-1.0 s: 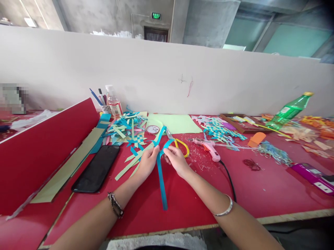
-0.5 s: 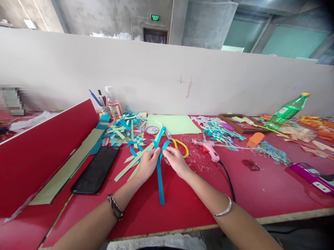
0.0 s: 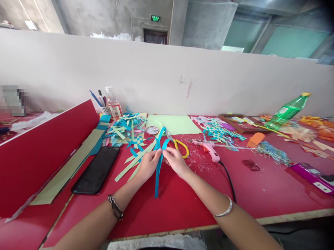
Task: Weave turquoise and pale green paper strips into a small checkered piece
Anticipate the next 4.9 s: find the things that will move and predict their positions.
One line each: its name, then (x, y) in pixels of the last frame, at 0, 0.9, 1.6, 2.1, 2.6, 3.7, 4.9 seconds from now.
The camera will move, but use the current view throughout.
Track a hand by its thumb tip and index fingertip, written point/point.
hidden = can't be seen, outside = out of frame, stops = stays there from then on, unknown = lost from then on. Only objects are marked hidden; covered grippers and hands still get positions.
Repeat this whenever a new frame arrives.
turquoise paper strip: (160, 160) (166, 150) (166, 146) (163, 147) (165, 147) (167, 146) (167, 143)

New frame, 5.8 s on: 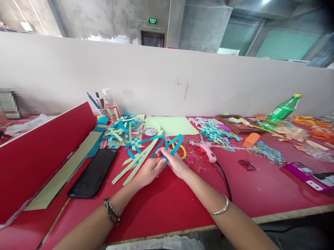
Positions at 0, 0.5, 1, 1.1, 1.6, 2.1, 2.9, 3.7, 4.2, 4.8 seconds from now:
turquoise paper strip: (174, 150) (166, 160) (160, 148) (158, 146) (162, 146) (171, 132) (157, 173) (157, 180) (157, 179) (157, 178)
turquoise paper strip: hidden (162, 166) (156, 155) (153, 157) stops
turquoise paper strip: (156, 140) (151, 155) (155, 152) (152, 152) (150, 141) (143, 144) stops
left hand: (167, 159)/(160, 173) (156, 186)/(146, 199) (137, 187)/(128, 204) (137, 179)/(132, 198) (135, 169)/(129, 182) unknown
right hand: (163, 148)/(160, 154) (164, 146)/(163, 151) (165, 131)/(163, 131) (164, 130)/(162, 128) (170, 122)/(168, 125) (187, 126)/(183, 118) (169, 170)/(172, 175) (158, 181)/(156, 178) (156, 179)/(156, 182) (156, 182)/(156, 182)

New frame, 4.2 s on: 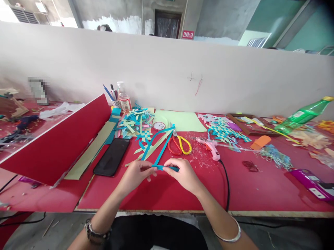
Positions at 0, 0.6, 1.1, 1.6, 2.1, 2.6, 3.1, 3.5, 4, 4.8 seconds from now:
turquoise paper strip: (164, 168) (164, 167) (164, 167) (167, 165) (163, 160) (162, 159) (162, 161) (162, 166) (162, 175) (160, 176)
left hand: (157, 168)/(156, 175) (153, 165)/(153, 173) (150, 165)/(150, 170) (148, 164)/(148, 169) (143, 161)/(142, 166) (142, 161)/(141, 166) (142, 161)/(140, 166) (142, 165)/(140, 171) (143, 178)/(141, 182) (168, 194)/(172, 181)
right hand: (164, 168)/(164, 171) (164, 170)/(163, 170) (167, 168)/(167, 169) (172, 169)/(172, 168) (179, 158)/(178, 158) (182, 158)/(180, 159) (183, 159)/(182, 161) (183, 164)/(183, 168) (180, 172)/(182, 177) (173, 151)/(167, 146)

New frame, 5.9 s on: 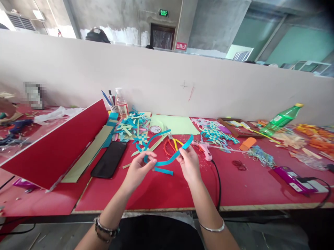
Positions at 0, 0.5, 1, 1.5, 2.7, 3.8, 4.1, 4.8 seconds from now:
turquoise paper strip: (174, 157) (162, 173) (163, 172) (160, 179) (159, 175) (161, 176) (163, 176) (164, 174)
left hand: (156, 159)/(155, 155) (156, 169)/(158, 165) (160, 176)/(160, 180) (160, 184)/(162, 185) (154, 181)/(155, 180) (156, 173)/(154, 179) (157, 175)/(159, 179) (152, 172)/(154, 178)
right hand: (180, 147)/(182, 147) (177, 163)/(169, 158) (177, 167)/(171, 158) (162, 187)/(157, 169) (163, 179)/(165, 186) (163, 178)/(167, 185) (161, 180)/(160, 181) (165, 177)/(164, 178)

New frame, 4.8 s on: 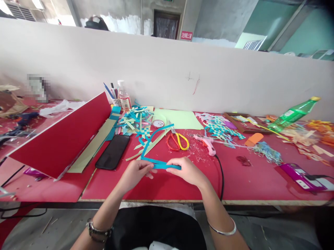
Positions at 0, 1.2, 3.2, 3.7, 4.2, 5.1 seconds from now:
turquoise paper strip: (166, 167) (164, 157) (172, 156) stops
turquoise paper strip: (153, 134) (153, 134) (180, 138) (175, 139) (176, 137) (168, 127)
left hand: (154, 165)/(156, 171) (144, 158)/(145, 163) unknown
right hand: (168, 170)/(166, 171) (184, 154)/(182, 159) (176, 141)/(173, 137) (179, 140)/(175, 140) (178, 136)/(174, 140) (174, 134)/(170, 140)

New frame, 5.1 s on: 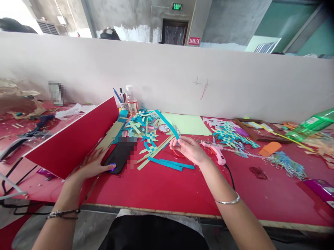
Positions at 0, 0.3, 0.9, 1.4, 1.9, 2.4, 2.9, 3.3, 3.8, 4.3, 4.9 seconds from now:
turquoise paper strip: (174, 133) (163, 137) (170, 156) (173, 154) (174, 159) (173, 158) (175, 156) (177, 156) (175, 155) (177, 152) (174, 142)
left hand: (114, 164)/(107, 148) (119, 158)/(114, 142) (169, 152)/(176, 147) (170, 156)/(168, 160) (171, 157)/(169, 161) (170, 155)/(168, 159) (169, 152)/(169, 157) (168, 150)/(166, 153) (168, 151)/(168, 151) (165, 146)/(163, 152) (160, 141)/(159, 146)
right hand: (180, 140)/(176, 146) (180, 139)/(180, 149) (185, 151)/(188, 156) (178, 153)/(178, 150) (176, 158)/(175, 161) (177, 159)/(175, 157) (177, 157)/(176, 159) (177, 159)/(176, 159) (179, 155)/(178, 161) (180, 155)/(179, 157) (192, 143)/(191, 146)

